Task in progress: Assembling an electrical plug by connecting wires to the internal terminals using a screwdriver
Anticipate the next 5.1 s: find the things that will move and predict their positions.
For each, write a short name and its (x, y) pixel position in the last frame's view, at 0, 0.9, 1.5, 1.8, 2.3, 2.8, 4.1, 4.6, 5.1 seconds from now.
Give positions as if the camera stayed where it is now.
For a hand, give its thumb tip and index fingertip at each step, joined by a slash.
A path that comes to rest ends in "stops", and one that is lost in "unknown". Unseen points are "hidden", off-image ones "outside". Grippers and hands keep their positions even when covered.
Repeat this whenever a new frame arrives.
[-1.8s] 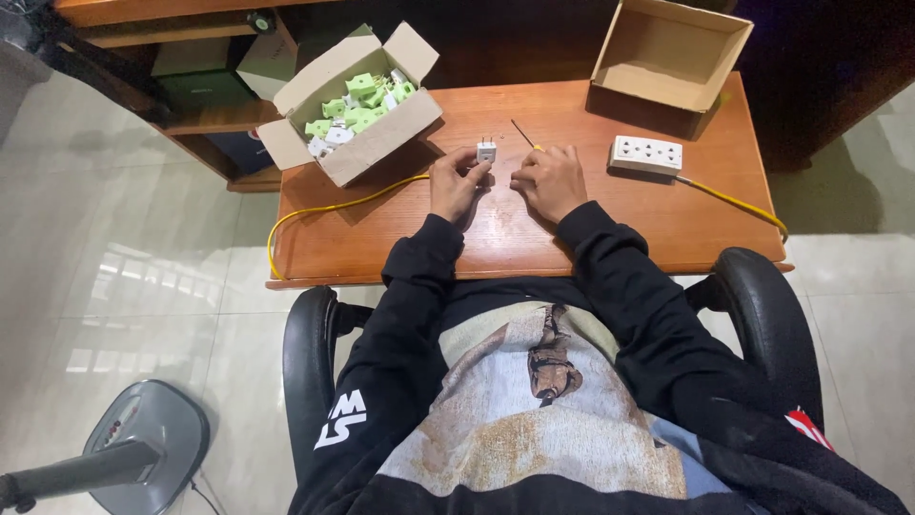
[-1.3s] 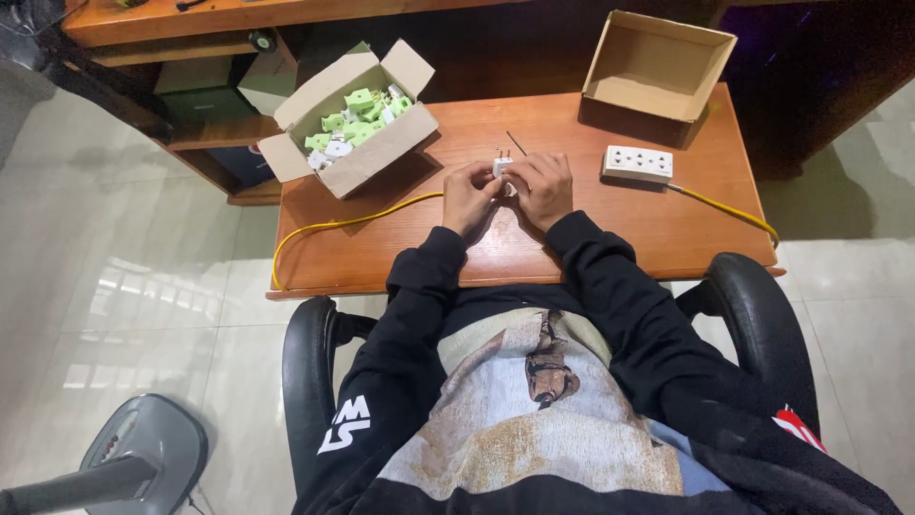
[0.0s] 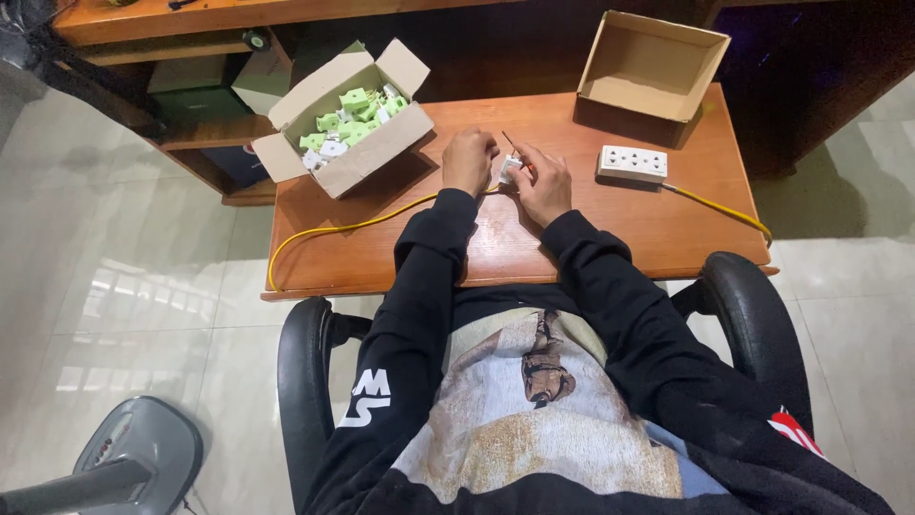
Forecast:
white electrical plug with yellow cord: (510, 169) (501, 170) (497, 172) (481, 164) (476, 160) stops
screwdriver with red and yellow handle: (513, 145) (513, 145) (513, 145) (527, 159) (523, 164) (518, 168) (514, 175) stops
left hand: (500, 147)/(495, 146) (499, 166)/(500, 163) (504, 186)/(496, 167) (493, 179)/(482, 166) (483, 171)/(471, 162) stops
right hand: (507, 171)/(513, 143) (496, 176)/(504, 156) (494, 177)/(501, 152) (519, 173)/(531, 151) (528, 165)/(528, 162) (522, 175)/(523, 163) (515, 184)/(511, 168) (520, 182)/(522, 166) (513, 184)/(530, 171)

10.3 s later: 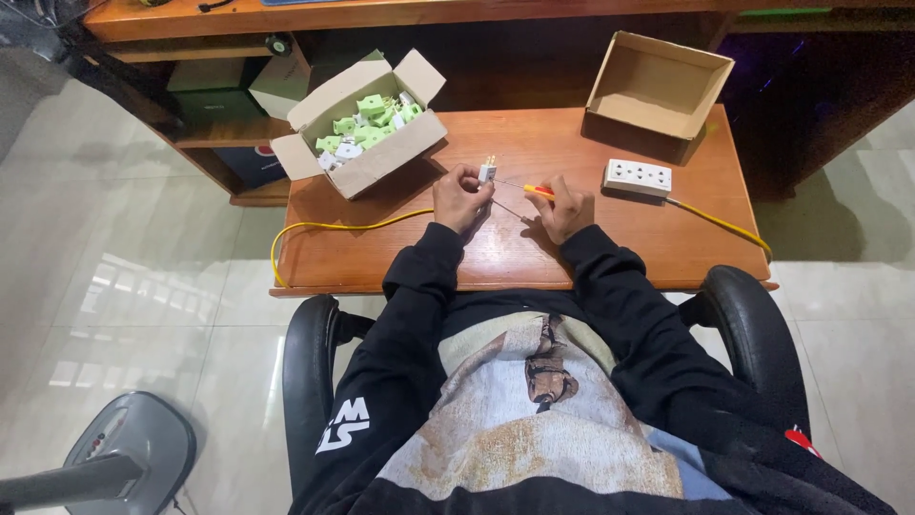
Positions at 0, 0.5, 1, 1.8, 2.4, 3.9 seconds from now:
screwdriver with red and yellow handle: (526, 187) (526, 187) (525, 190) (538, 172) (523, 148) (523, 148)
white power strip with yellow cord: (638, 177) (638, 177) (638, 177) (638, 177) (638, 177) (523, 191)
right hand: (525, 193)/(542, 189) (521, 194)/(539, 186) (520, 195)/(539, 191) (534, 176)/(539, 168) (571, 156)/(572, 131) (522, 211)/(544, 167)

